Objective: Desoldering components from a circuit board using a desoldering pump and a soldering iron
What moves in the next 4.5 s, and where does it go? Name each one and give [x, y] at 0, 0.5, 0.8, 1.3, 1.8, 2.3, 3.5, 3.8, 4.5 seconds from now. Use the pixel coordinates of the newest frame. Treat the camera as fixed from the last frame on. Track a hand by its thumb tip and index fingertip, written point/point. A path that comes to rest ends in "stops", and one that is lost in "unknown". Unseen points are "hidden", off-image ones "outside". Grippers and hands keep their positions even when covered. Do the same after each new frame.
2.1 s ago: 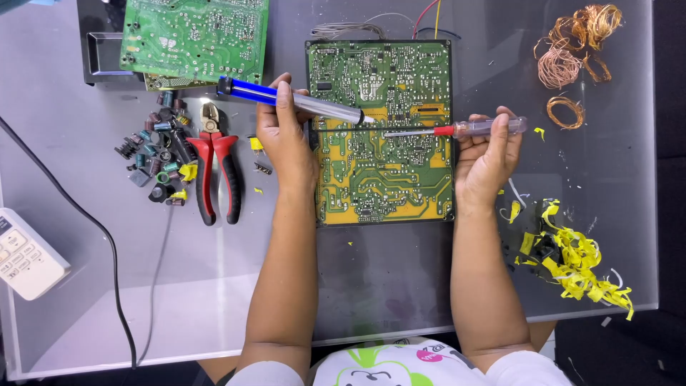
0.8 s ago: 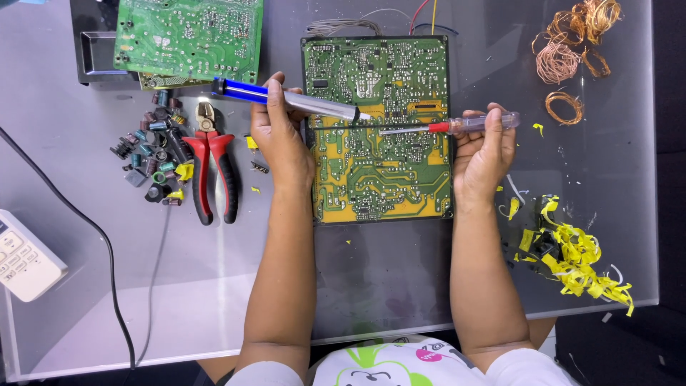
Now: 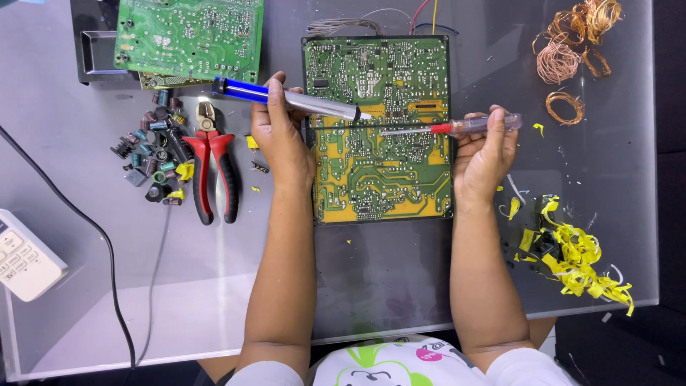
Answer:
blue and silver desoldering pump: [292, 100] [292, 100] [293, 100] [294, 100] [292, 103] [290, 108] [299, 137] [300, 139] [301, 133]
left hand: [276, 83]/[279, 76] [277, 82]/[280, 76] [279, 84]/[281, 76] [281, 85]/[279, 76] [278, 89]/[260, 76] [277, 97]/[266, 82] [290, 130]/[275, 115] [291, 132]/[275, 117] [292, 126]/[274, 112]

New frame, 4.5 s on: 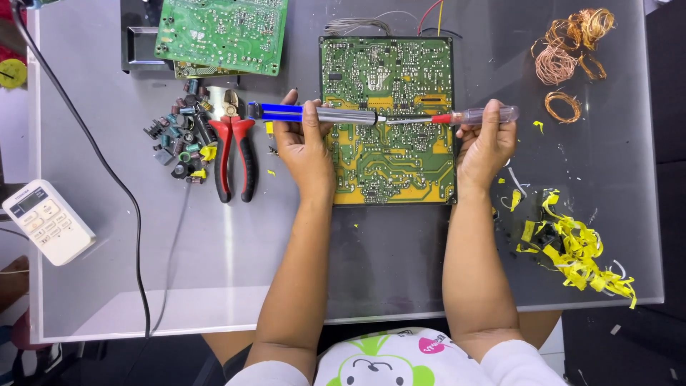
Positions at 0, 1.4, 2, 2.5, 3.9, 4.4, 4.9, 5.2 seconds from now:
blue and silver desoldering pump: [316, 114] [316, 113] [373, 137] [314, 124] [288, 138] [290, 131] [293, 132] [294, 142]
left hand: [309, 106]/[293, 94] [313, 110]/[293, 94] [392, 139]/[370, 109] [316, 119]/[310, 110] [241, 126]/[258, 97] [281, 124]/[261, 110] [283, 126]/[284, 111] [219, 145]/[282, 151]
right hand: [494, 105]/[492, 104] [508, 109]/[504, 107] [495, 122]/[515, 110] [503, 119]/[517, 107] [500, 116]/[505, 104] [489, 115]/[491, 104] stops

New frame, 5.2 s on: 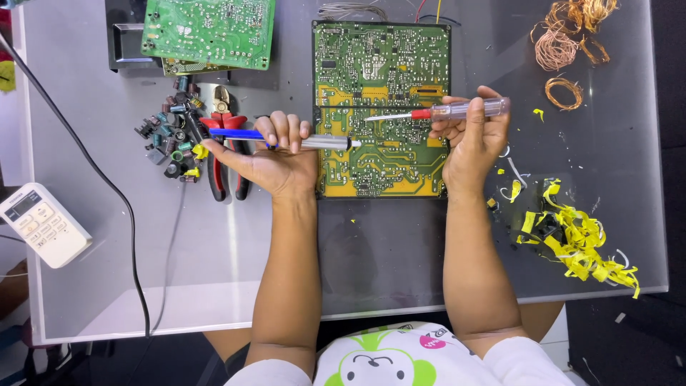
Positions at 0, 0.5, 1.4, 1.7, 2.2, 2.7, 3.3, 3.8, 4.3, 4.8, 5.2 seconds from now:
blue and silver desoldering pump: [283, 138] [289, 138] [297, 126] [294, 127] [291, 140] [291, 131] [300, 125] [291, 137] [297, 142] [296, 131] [314, 127]
left hand: [206, 144]/[271, 148] [253, 114]/[262, 84] [302, 118]/[277, 94] [293, 118]/[275, 96] [233, 121]/[267, 100] [248, 124]/[258, 94] [303, 118]/[273, 94] [217, 146]/[280, 128] [259, 116]/[269, 92] [266, 121]/[262, 97] [322, 122]/[292, 95]
right hand: [482, 102]/[483, 92] [483, 100]/[482, 92] [492, 103]/[494, 93] [491, 103]/[493, 94] [489, 101]/[490, 92] [489, 101]/[490, 92] [491, 102]/[491, 94] [491, 102]/[490, 94] [490, 100]/[489, 93] [493, 103]/[493, 95] [498, 106]/[498, 98]

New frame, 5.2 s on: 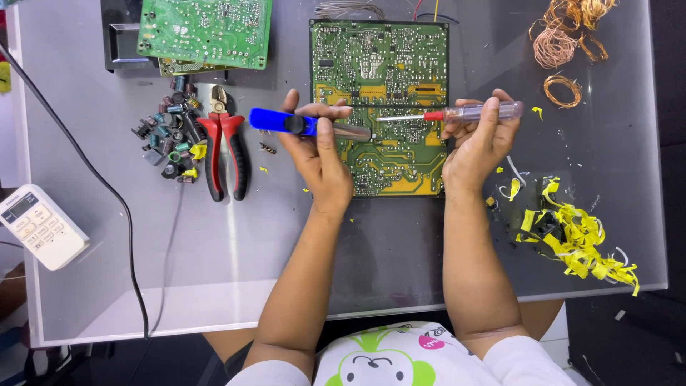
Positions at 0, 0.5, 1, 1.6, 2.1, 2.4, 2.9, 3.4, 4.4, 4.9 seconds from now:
blue and silver desoldering pump: [313, 127] [318, 128] [297, 142] [279, 129] [283, 125] [290, 129] [285, 140] [285, 141] [289, 139] [271, 128]
left hand: [321, 122]/[290, 94] [316, 122]/[294, 95] [234, 124]/[273, 108] [252, 120]/[243, 94] [280, 116]/[255, 93] [240, 125]/[272, 95] [226, 124]/[265, 126] [216, 130]/[273, 140] [256, 116]/[265, 85] [259, 121]/[239, 98]

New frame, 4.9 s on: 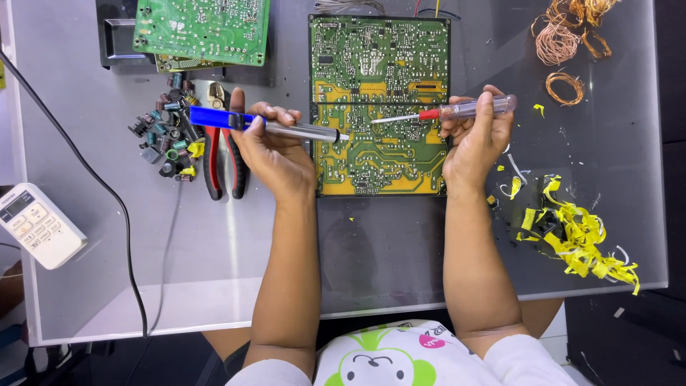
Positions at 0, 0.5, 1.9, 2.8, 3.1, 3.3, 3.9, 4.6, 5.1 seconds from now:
blue and silver desoldering pump: [270, 125] [288, 121] [291, 139] [291, 127] [292, 126] [294, 127] [289, 141] [293, 142] [300, 140]
left hand: [258, 119]/[237, 95] [292, 114]/[265, 88] [255, 112]/[263, 87] [293, 117]/[268, 92] [288, 115]/[263, 92] [290, 113]/[268, 92] [218, 132]/[279, 130] [218, 133]/[279, 136] [262, 123]/[280, 110]

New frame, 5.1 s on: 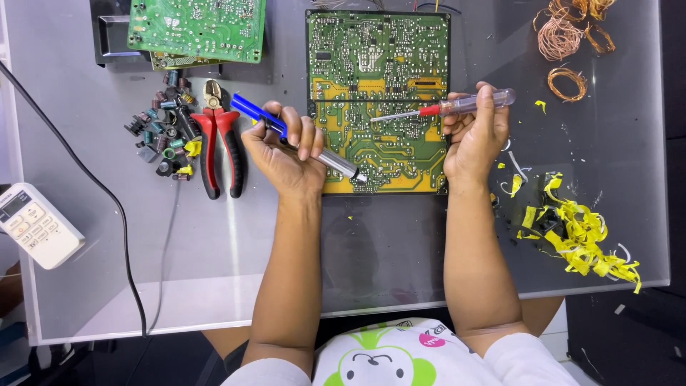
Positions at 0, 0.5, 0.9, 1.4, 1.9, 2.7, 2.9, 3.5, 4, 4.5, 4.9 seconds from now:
blue and silver desoldering pump: [297, 138] [276, 124] [275, 118] [276, 119] [280, 120] [300, 124] [289, 141] [292, 138] [287, 115] [290, 114] [284, 117]
left hand: [258, 121]/[276, 108] [265, 119]/[246, 97] [276, 108]/[243, 91] [271, 112]/[244, 93] [268, 115]/[256, 92] [288, 116]/[291, 96] [206, 164]/[288, 155] [250, 109]/[259, 76] [293, 109]/[259, 87] [300, 106]/[275, 85] [295, 110]/[270, 92]
right hand: [488, 90]/[482, 87] [495, 93]/[491, 88] [503, 96]/[499, 90] [490, 94]/[485, 88] [494, 95]/[488, 89] [493, 95]/[490, 89] [494, 94]/[490, 88] [482, 92]/[484, 90] [464, 89]/[473, 84] [453, 92]/[493, 80] [481, 93]/[517, 85]

